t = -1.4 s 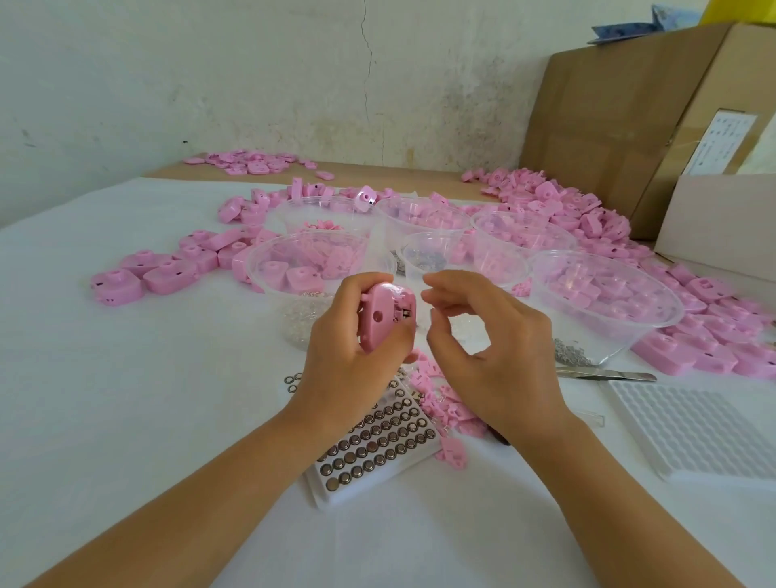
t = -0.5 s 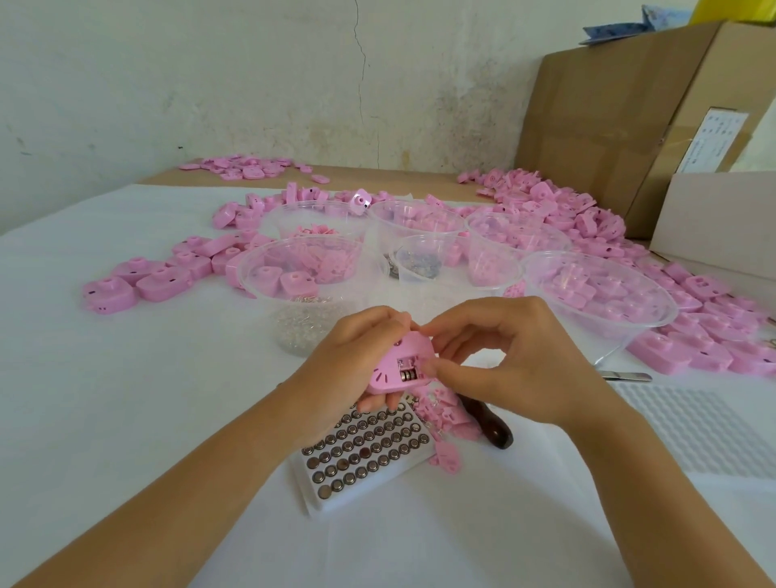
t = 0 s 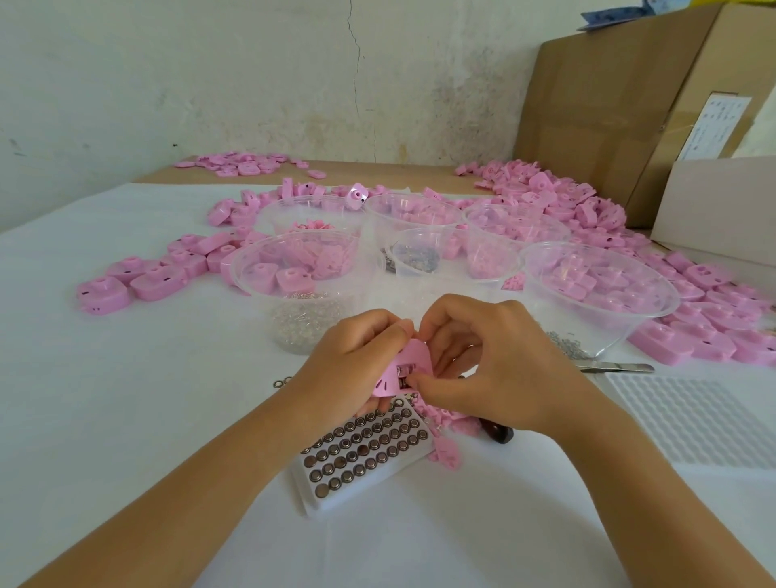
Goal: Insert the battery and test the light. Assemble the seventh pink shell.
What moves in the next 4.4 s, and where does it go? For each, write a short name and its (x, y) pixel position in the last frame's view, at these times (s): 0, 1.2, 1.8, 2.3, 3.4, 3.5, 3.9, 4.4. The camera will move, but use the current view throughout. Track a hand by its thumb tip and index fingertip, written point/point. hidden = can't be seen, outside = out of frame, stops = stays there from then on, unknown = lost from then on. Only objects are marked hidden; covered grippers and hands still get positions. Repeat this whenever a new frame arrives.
pink toy projector shell: (404, 366) (396, 383) (624, 223) outside (653, 270) (627, 283) (548, 316) (437, 298)
left hand: (408, 323)/(418, 349) (413, 339)/(418, 361) (739, 208)/(701, 221) outside (639, 172)/(628, 257) (604, 206)/(592, 269) (538, 254)/(537, 292) (455, 268)/(458, 273)
right hand: (407, 379)/(416, 348) (412, 402)/(407, 362) (654, 281)/(578, 197) outside/(677, 165) (762, 227)/outside (708, 251)/(759, 260) (590, 284)/(609, 297) (455, 377)/(438, 377)

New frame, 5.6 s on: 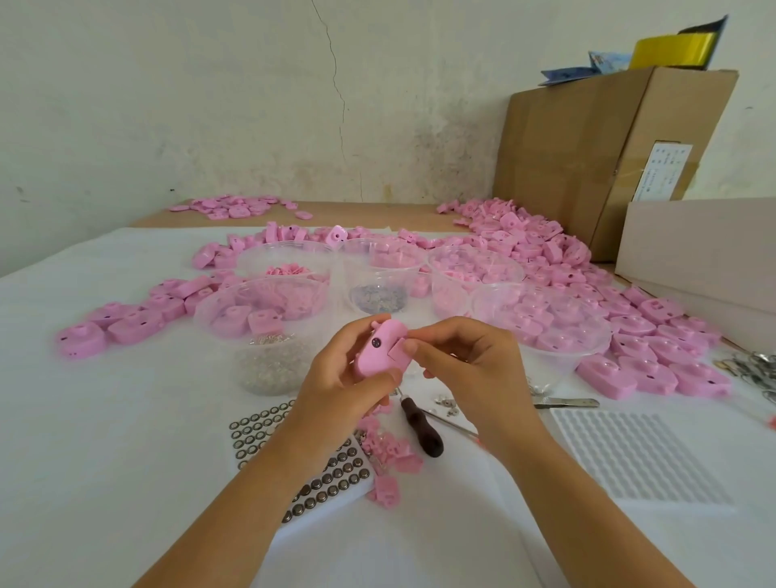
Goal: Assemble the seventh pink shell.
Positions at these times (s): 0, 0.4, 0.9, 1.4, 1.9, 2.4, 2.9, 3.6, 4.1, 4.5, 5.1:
pink toy projector shell: (382, 349) (379, 354) (348, 343) (353, 346) (359, 351) (360, 353) (354, 351) (364, 355) (368, 358) (376, 363) (363, 348)
small pink battery cover: (398, 352) (394, 354) (364, 344) (369, 345) (375, 350) (375, 352) (369, 348) (378, 351) (382, 355) hidden hidden
left hand: (399, 369)/(398, 320) (403, 357)/(397, 318) (372, 343)/(359, 310) (387, 345)/(360, 309) (388, 353)/(373, 320) (388, 357)/(372, 322) (383, 353)/(365, 322) (397, 358)/(371, 323) (408, 365)/(379, 327) (414, 369)/(387, 328) (363, 359)/(372, 320)
right hand: (402, 343)/(402, 339) (403, 344)/(404, 331) (407, 370)/(411, 378) (461, 390)/(448, 400) (461, 394)/(445, 398) (425, 387)/(421, 382) (429, 377)/(414, 370) (402, 353)/(387, 334) (394, 360)/(385, 350) (391, 362)/(404, 359) (421, 414)/(382, 412)

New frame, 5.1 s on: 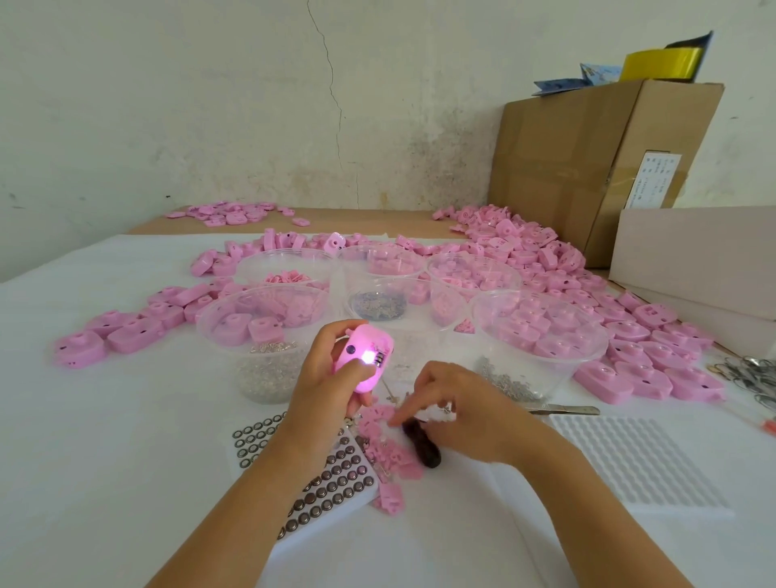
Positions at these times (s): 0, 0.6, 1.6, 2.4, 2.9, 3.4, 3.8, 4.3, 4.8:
pink toy projector shell: (365, 355) (369, 358) (381, 368) (383, 367) (383, 369) (387, 374) (387, 373) (386, 370) (375, 394)
awl with dark wooden handle: (421, 441) (472, 334) (455, 336) (508, 401) (497, 402) (503, 387) (503, 385) (536, 378) (452, 424)
left hand: (365, 367)/(375, 328) (379, 361)/(389, 329) (389, 359)/(399, 335) (396, 368)/(406, 341) (398, 366)/(407, 344) (403, 379)/(410, 348) (403, 379)/(408, 343) (409, 370)/(410, 344) (358, 345)/(395, 378)
right hand: (423, 420)/(385, 419) (447, 320)/(459, 324) (400, 353)/(416, 321) (440, 373)/(428, 376) (434, 367)/(416, 380) (435, 373)/(426, 394) (433, 373)/(430, 394) (458, 354)/(441, 370) (391, 399)/(395, 404)

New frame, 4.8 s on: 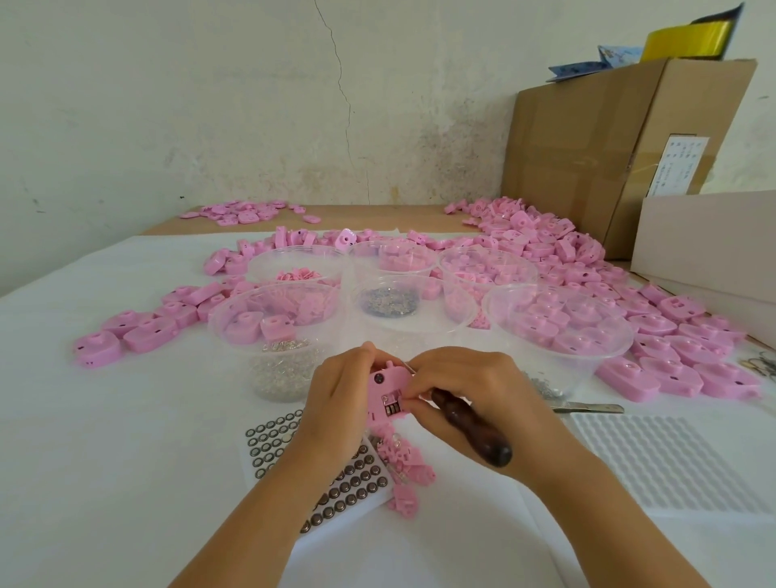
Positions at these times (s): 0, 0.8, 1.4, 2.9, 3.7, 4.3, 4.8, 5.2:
pink toy projector shell: (388, 393) (385, 395) (363, 352) (379, 355) (392, 363) (404, 366) stops
small pink battery cover: hidden hidden hidden hidden (447, 371) (431, 363) (421, 367) (423, 345)
awl with dark wooden handle: (468, 424) (446, 429) (474, 465) (459, 458) stops
left hand: (370, 343)/(408, 376) (363, 349)/(398, 377) (382, 338)/(376, 325) (381, 360)/(383, 327) (397, 369)/(396, 334) (417, 382)/(411, 340) stops
right hand: (404, 398)/(409, 403) (403, 401)/(399, 397) (429, 411)/(390, 414) (439, 394)/(427, 393) (429, 356)/(437, 369) (426, 358)/(423, 340) (419, 359)/(429, 360) (430, 353)/(436, 353)

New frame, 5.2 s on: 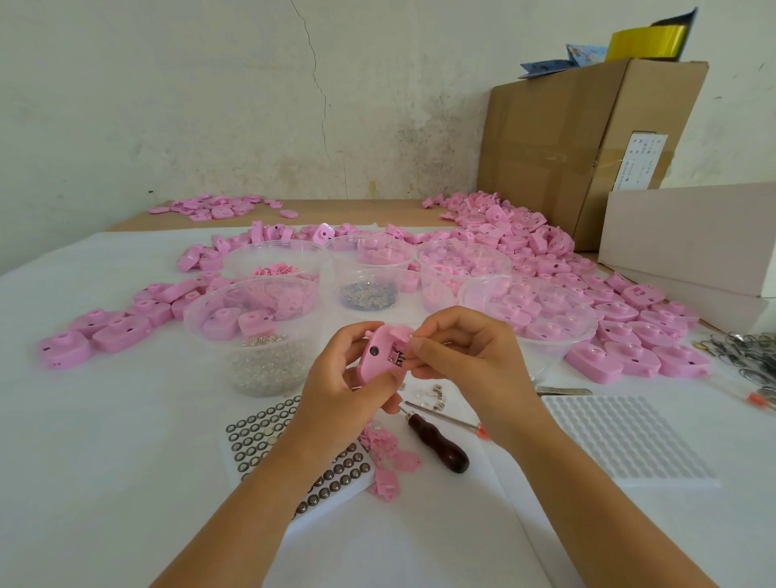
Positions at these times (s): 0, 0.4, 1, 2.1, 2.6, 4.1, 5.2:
small pink battery cover: (401, 335) (405, 338) (402, 359) (402, 361) (401, 354) (402, 356) (403, 361)
right hand: (408, 343)/(414, 342) (404, 340)/(415, 333) (408, 348)/(394, 341) (407, 350)/(395, 344) (408, 345)/(400, 342) stops

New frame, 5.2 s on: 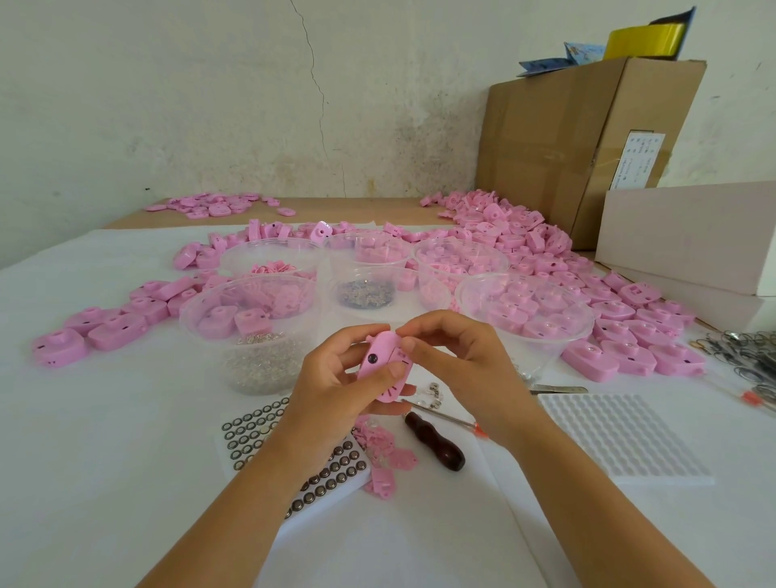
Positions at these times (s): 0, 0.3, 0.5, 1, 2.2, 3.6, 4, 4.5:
left hand: (405, 371)/(397, 330) (395, 367)/(392, 332) (394, 369)/(392, 333) (398, 359)/(389, 328) (390, 360)/(381, 332) stops
right hand: (398, 341)/(395, 337) (393, 344)/(390, 342) (391, 346)/(390, 343) (416, 323)/(405, 332) (439, 374)/(427, 383) (429, 385)/(418, 387) (429, 381)/(424, 388) (434, 375)/(440, 387)

